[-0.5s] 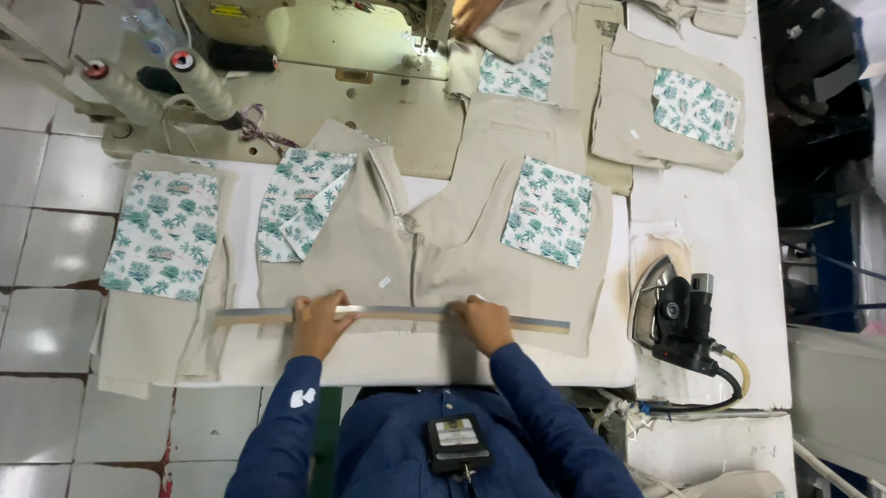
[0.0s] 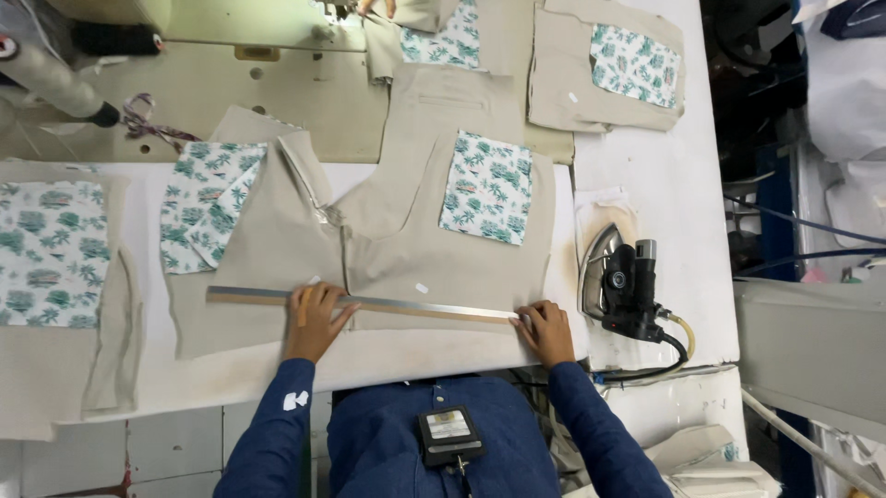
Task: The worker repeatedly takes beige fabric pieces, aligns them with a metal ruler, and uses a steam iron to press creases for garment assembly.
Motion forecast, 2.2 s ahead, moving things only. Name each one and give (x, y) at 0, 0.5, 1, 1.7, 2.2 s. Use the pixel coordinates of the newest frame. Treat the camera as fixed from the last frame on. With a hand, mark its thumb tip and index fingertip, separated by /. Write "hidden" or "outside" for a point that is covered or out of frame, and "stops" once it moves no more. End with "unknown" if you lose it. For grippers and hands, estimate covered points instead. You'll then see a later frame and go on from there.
black and silver steam iron: (619, 282) (619, 282) (619, 282) (613, 318) (555, 354)
left hand: (357, 308)/(344, 296) (498, 328)/(503, 325) (504, 329)/(510, 329) (507, 328)/(511, 328) (472, 326)/(466, 322)
right hand: (514, 320)/(519, 311) (511, 333)/(519, 318) (527, 327)/(527, 319) (614, 279)/(620, 313) (536, 370)/(546, 360)

